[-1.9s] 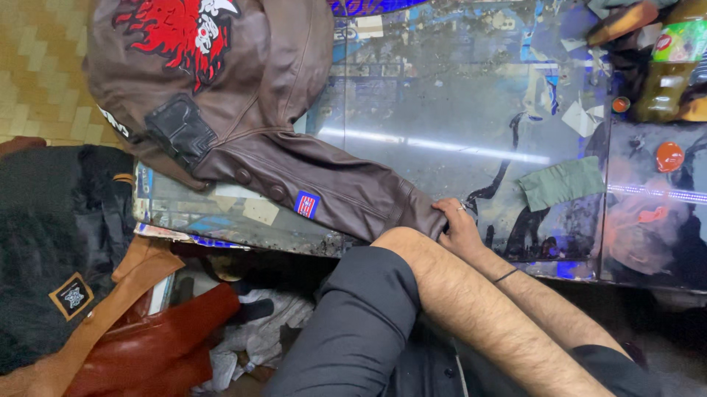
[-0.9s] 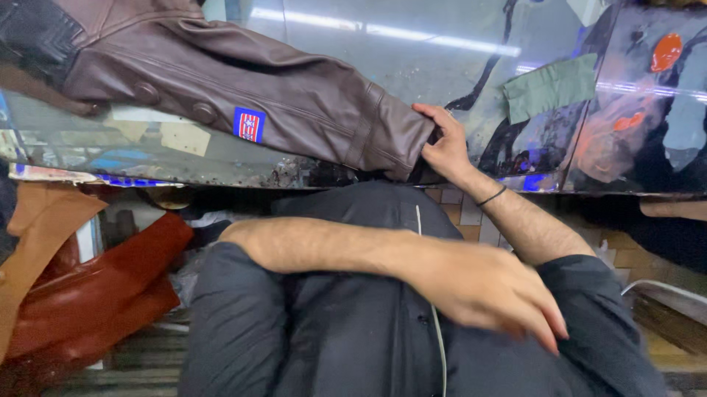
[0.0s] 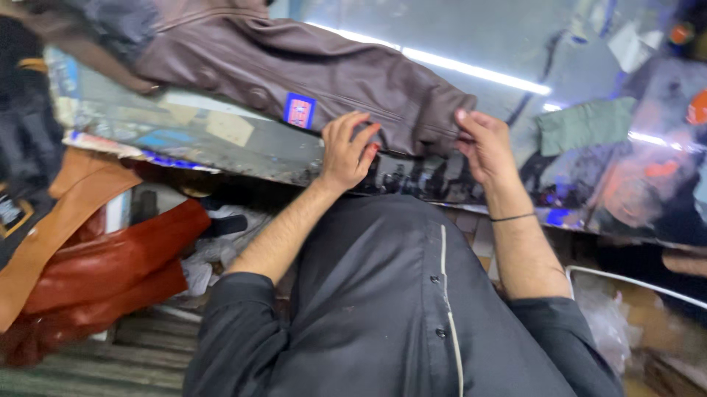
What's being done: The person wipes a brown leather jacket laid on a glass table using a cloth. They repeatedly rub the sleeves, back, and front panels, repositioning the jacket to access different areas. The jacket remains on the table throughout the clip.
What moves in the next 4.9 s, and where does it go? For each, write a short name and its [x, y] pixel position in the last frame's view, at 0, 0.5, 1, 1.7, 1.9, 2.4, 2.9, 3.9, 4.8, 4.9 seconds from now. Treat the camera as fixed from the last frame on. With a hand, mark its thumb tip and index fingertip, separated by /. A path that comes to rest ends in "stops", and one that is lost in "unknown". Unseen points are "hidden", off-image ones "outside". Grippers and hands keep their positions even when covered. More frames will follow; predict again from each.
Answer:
brown leather jacket: [226, 50] [256, 64] [329, 39] [286, 53] [295, 46] [322, 36] [338, 45] stops
green cloth: [585, 125] [585, 125] [585, 125] [585, 125] [585, 125] [585, 125] [585, 125] [669, 116] [572, 159] [567, 181]
left hand: [375, 145]/[374, 124] [149, 41]/[142, 74] [99, 19]/[101, 13] [363, 92]/[378, 82] [390, 96]/[400, 64] [374, 124]/[373, 65] [518, 179]/[542, 129] [505, 175]/[520, 127] [501, 179]/[513, 130] [500, 179]/[513, 129]
right hand: [465, 116]/[462, 121] [482, 124]/[458, 130] [543, 128]/[546, 114] [496, 117]/[505, 93] [401, 143]/[429, 90] [454, 157]/[490, 118] [609, 150]/[630, 142] [609, 138]/[637, 120] [548, 173]/[537, 156] [546, 191]/[531, 175]

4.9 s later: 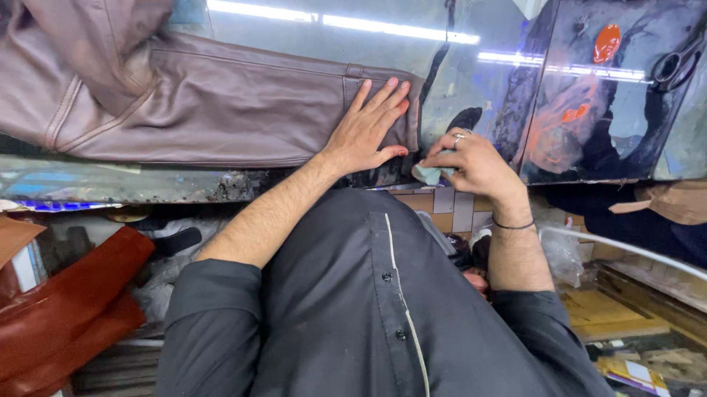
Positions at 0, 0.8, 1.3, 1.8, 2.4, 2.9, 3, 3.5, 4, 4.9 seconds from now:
green cloth: [431, 171] [455, 123] [446, 107] [439, 132] [415, 47] [384, 8] [362, 9] [410, 29] [425, 109] [456, 127]
left hand: [404, 156]/[405, 102] [399, 154]/[411, 97] [403, 152]/[415, 100] [364, 145]/[371, 91] [357, 137]/[362, 79] [355, 132]/[359, 75] [353, 132]/[358, 75] [356, 132]/[361, 75] [354, 136]/[359, 79] [368, 156]/[418, 100]
right hand: [446, 163]/[427, 151] [453, 126]/[460, 113] [470, 113]/[481, 100] [451, 145]/[455, 134] [413, 84]/[427, 74] [432, 77]/[428, 55] [414, 75]/[399, 58] [467, 87]/[451, 75] [435, 149]/[445, 130] [438, 152]/[432, 135]

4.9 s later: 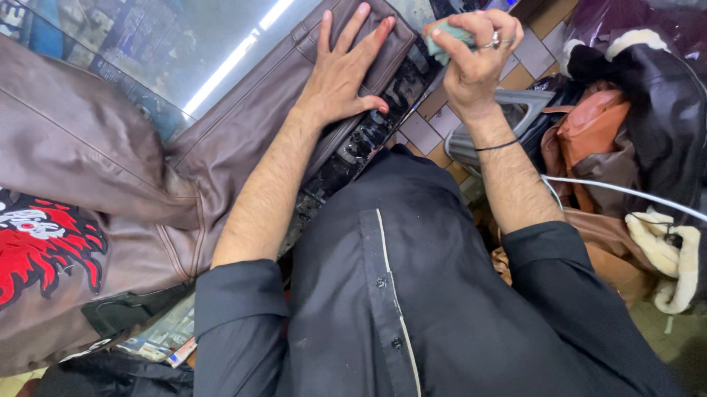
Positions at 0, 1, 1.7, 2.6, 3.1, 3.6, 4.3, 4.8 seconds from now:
green cloth: [446, 39] [387, 84] [405, 64] [314, 87] [316, 66] [392, 101] [332, 26] [327, 83]
left hand: [388, 117]/[385, 21] [366, 125]/[374, 24] [366, 117]/[355, 38] [340, 137]/[274, 74] [340, 138]/[276, 74] [341, 136]/[283, 75] stops
right hand: [450, 48]/[429, 41] [394, 78]/[380, 79] [412, 70]/[398, 59] [334, 88]/[306, 75] [328, 78]/[311, 59] [394, 105]/[388, 86] [333, 31]/[322, 8] [347, 69]/[334, 57]

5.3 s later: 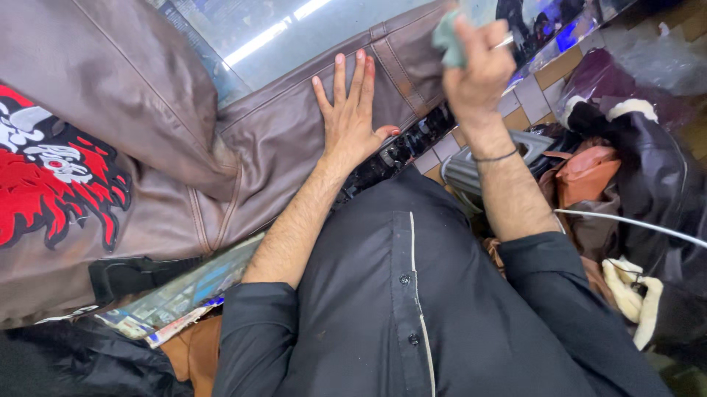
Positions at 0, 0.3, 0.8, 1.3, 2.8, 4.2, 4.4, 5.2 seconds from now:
brown leather jacket: [190, 165] [190, 165] [190, 165] [190, 165] [190, 165] [190, 165] [190, 165] [227, 161]
green cloth: [450, 39] [466, 72] [446, 80] [494, 84] [454, 48] outside outside outside
left hand: [400, 134]/[366, 58] [402, 137]/[368, 59] [400, 137]/[369, 60] [398, 136]/[371, 62] [402, 134]/[370, 62] [437, 122]/[457, 95] [421, 100]/[450, 69] [445, 11]/outside
right hand: [450, 51]/[451, 26] [453, 84]/[448, 70] [456, 84]/[455, 61] [499, 95]/[493, 72] [480, 47]/[457, 42] outside outside outside

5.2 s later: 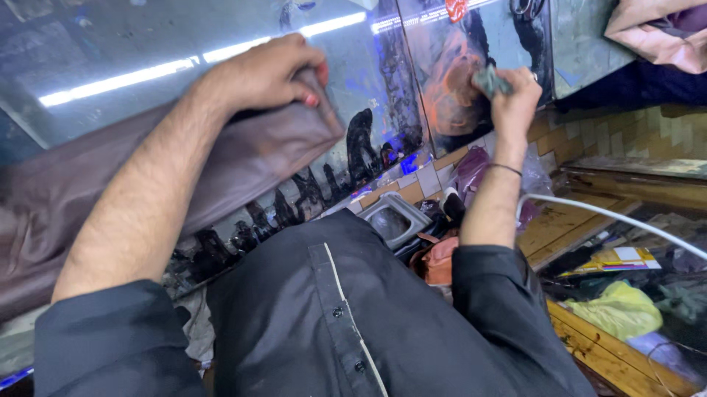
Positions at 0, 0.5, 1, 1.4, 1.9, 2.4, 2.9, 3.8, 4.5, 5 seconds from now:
brown leather jacket: [55, 210] [39, 196] outside outside [57, 215] [51, 229] [44, 245] [77, 208] [37, 207] [5, 202]
green cloth: [490, 82] [467, 95] [378, 93] [264, 97] [272, 91] [272, 73] [272, 87] [283, 81] [319, 76] [304, 72]
left hand: [318, 108]/[322, 83] [285, 66]/[288, 31] [5, 162]/[5, 136] outside [30, 273]/outside unknown
right hand: [483, 89]/[479, 74] [488, 97]/[491, 91] [380, 93]/[392, 76] [272, 96]/[271, 74] [274, 90]/[276, 69] [280, 73]/[284, 55] [277, 86]/[277, 63] [286, 82]/[288, 60] [333, 72]/[329, 47] [310, 71]/[314, 53]

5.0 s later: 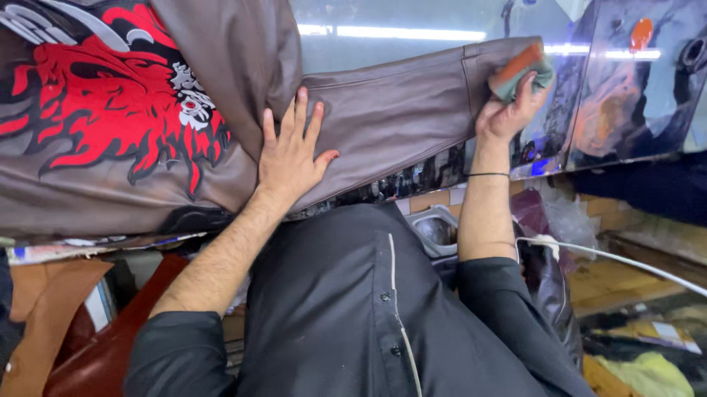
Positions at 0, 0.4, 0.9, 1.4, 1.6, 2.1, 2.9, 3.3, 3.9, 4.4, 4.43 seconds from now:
green cloth: [521, 72] [485, 54] [462, 54] [410, 65] [435, 55] [458, 50] [313, 70] [323, 62] [353, 64] [362, 59] [370, 55]
left hand: [337, 156]/[318, 104] [324, 148]/[304, 97] [321, 143]/[300, 93] [321, 140]/[300, 91] [322, 141]/[300, 92] [316, 137]/[303, 98] [314, 134]/[293, 99] [315, 136]/[295, 102] stops
right hand: [534, 73]/[538, 58] [475, 60]/[486, 49] [458, 51]/[468, 43] [418, 55]/[425, 44] [430, 51]/[439, 45] [448, 46]/[455, 40] [331, 82]/[307, 64] [329, 71]/[302, 58] [389, 64]/[368, 52] [381, 68]/[361, 51] [379, 67]/[360, 48]

